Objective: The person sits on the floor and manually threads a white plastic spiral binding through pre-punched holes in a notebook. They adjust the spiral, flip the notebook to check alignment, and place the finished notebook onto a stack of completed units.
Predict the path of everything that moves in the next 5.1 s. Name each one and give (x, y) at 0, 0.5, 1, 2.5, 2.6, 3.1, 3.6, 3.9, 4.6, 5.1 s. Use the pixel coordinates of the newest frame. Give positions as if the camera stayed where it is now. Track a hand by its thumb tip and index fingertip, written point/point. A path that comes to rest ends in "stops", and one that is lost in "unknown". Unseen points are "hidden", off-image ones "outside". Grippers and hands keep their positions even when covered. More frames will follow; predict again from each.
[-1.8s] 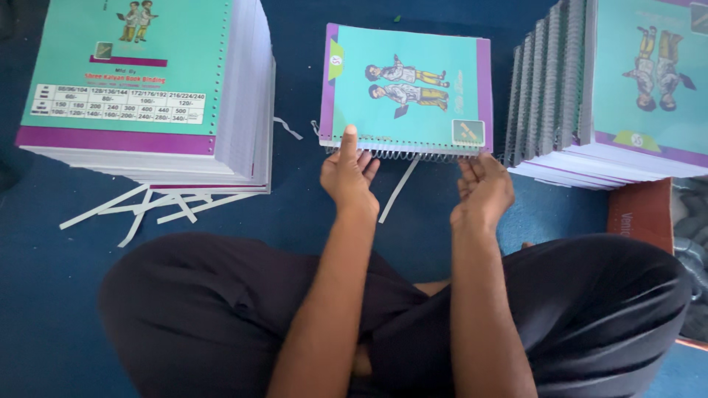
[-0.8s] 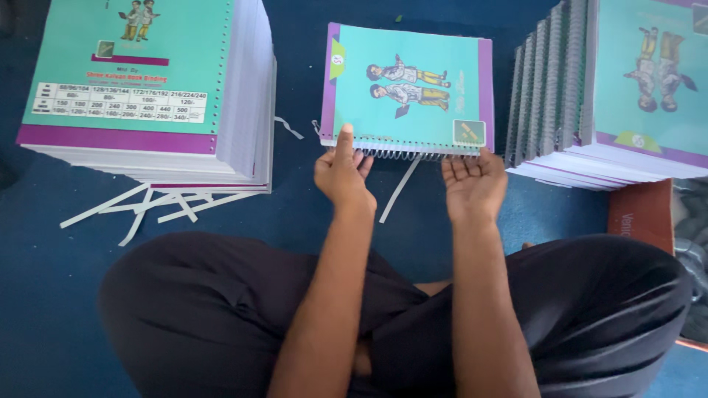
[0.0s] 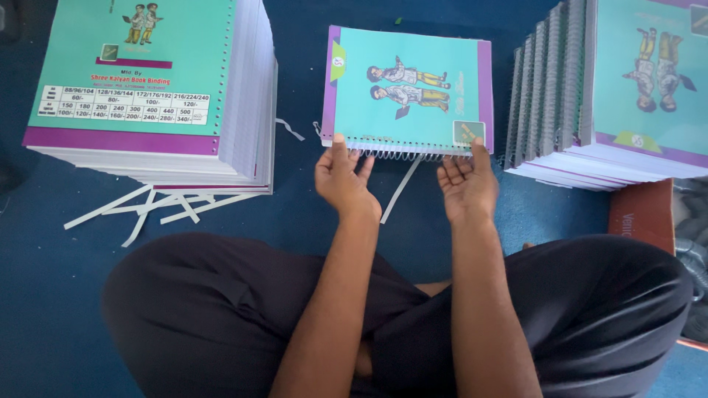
left hand: (338, 138)/(342, 147) (332, 137)/(338, 135) (316, 137)/(329, 138) (326, 148)/(331, 134) (333, 149)/(334, 132) (333, 139)/(332, 145) (323, 140)/(333, 138) (323, 139)/(333, 137) (323, 149)/(327, 133) (316, 135)/(330, 140)

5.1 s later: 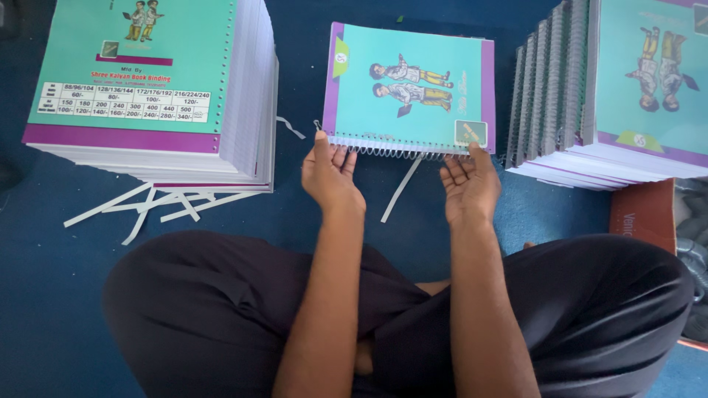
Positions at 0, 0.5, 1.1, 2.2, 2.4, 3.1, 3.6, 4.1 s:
teal and purple spiral notebook: (409, 90) (410, 90) (409, 89) (409, 91) (409, 91) (406, 93) (413, 91) (427, 84)
left hand: (317, 134)/(331, 139) (339, 141)/(336, 134) (330, 146)/(333, 136) (333, 142)/(335, 136) (329, 143)/(333, 136) (315, 135)/(326, 133) (323, 112)/(328, 85) (349, 93)/(332, 56)
right hand: (475, 143)/(465, 146) (479, 150)/(486, 156) (364, 119)/(341, 96) (358, 136)/(332, 133) (359, 135)/(334, 130) (497, 121)/(511, 118) (514, 137)/(496, 116) (509, 119)/(532, 101)

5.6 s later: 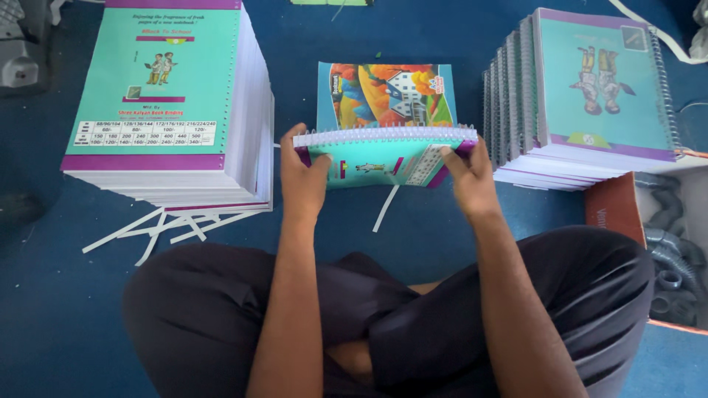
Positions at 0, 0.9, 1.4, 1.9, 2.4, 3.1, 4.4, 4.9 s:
teal and purple spiral notebook: (385, 156) (370, 147) stops
left hand: (326, 155)/(302, 123) (453, 142)/(475, 105) (458, 134)/(465, 115) (462, 132)/(458, 125) (461, 131)/(459, 126) (458, 136)/(466, 130) (465, 133)/(471, 116) (462, 132)/(462, 117)
right hand: (445, 151)/(453, 133) (448, 149)/(454, 128) (448, 148)/(454, 126) (473, 137)/(464, 130) (471, 135)/(463, 129) (477, 131)/(467, 126) (481, 123)/(473, 123) (474, 128)/(466, 122)

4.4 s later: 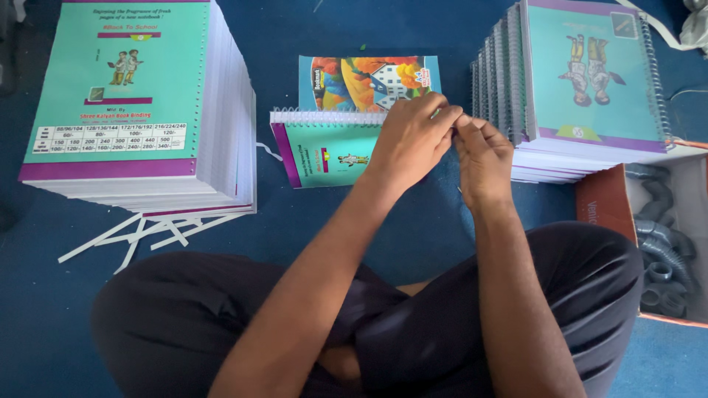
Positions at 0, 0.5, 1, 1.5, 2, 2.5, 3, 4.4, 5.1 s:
teal and purple spiral notebook: (357, 147) (357, 147) (357, 147) (358, 147) (368, 148) (375, 139) (375, 147) (297, 121) (362, 151)
left hand: (451, 131)/(455, 113) (447, 130)/(447, 115) (449, 127)/(458, 107) (447, 131)/(444, 119) (329, 122)/(318, 63) (307, 139)/(295, 118) (311, 147)/(298, 132) (299, 87)/(256, 74) (358, 132)/(381, 108)
right hand: (467, 120)/(459, 120) (460, 125)/(452, 119) (470, 121)/(462, 120) (460, 120)/(456, 115) (425, 143)/(443, 114) (435, 137)/(454, 123) (425, 157)/(440, 132) (314, 254)/(337, 202) (411, 159)/(450, 115)

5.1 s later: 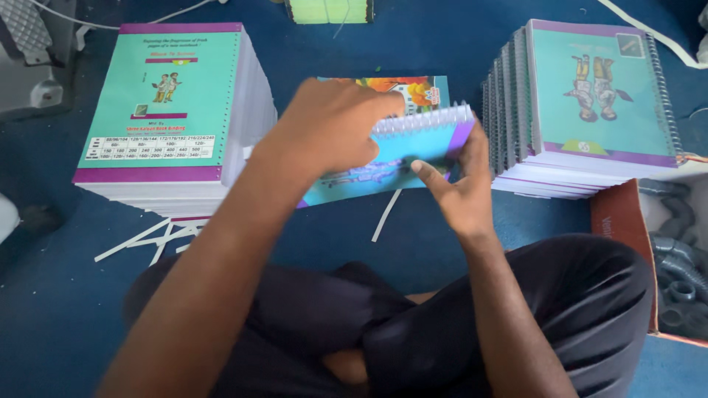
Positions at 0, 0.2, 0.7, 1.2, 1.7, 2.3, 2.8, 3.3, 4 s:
teal and purple spiral notebook: (371, 157) (368, 164) (371, 170) (362, 164) stops
left hand: (367, 139)/(389, 117) (375, 145)/(392, 134) (381, 161)/(393, 134) (425, 160)/(428, 131) (446, 160)/(440, 147) (445, 165)/(439, 147) (444, 162)/(445, 143) (448, 162)/(449, 145) (447, 165)/(449, 152)
right hand: (417, 165)/(455, 124) (416, 170)/(434, 143) (427, 172)/(441, 149) (431, 166)/(437, 150) (434, 171)/(437, 151) (440, 175)/(447, 150) (457, 160)/(449, 152) (464, 160)/(456, 152) (460, 164)/(450, 161)

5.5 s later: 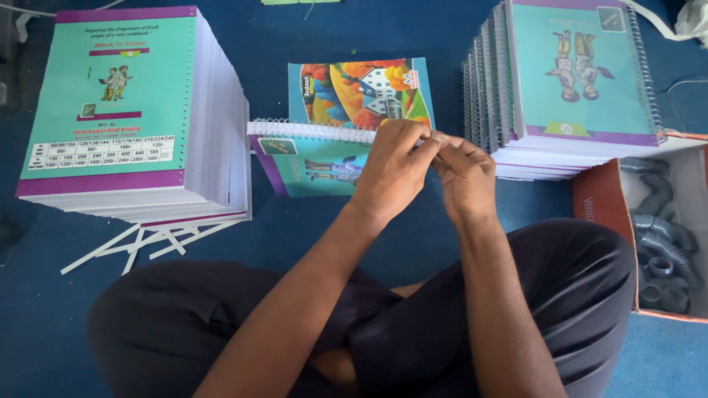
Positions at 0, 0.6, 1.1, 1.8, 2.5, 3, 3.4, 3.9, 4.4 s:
teal and purple spiral notebook: (338, 160) (338, 159) (339, 160) (339, 158) (339, 158) (340, 161) (337, 159) (347, 156) (367, 156)
left hand: (429, 153)/(439, 140) (429, 147)/(436, 127) (431, 147)/(429, 137) (433, 144)/(432, 142) (425, 149)/(426, 134) (426, 152)/(423, 138) (417, 152)/(418, 107) (283, 147)/(254, 101) (304, 157)/(290, 138)
right hand: (443, 140)/(434, 136) (445, 137)/(434, 138) (446, 135)/(434, 137) (447, 136)/(437, 137) (446, 136)/(437, 136) (441, 138)/(434, 140) (422, 157)/(422, 124) (405, 152)/(419, 132) (429, 151)/(438, 139)

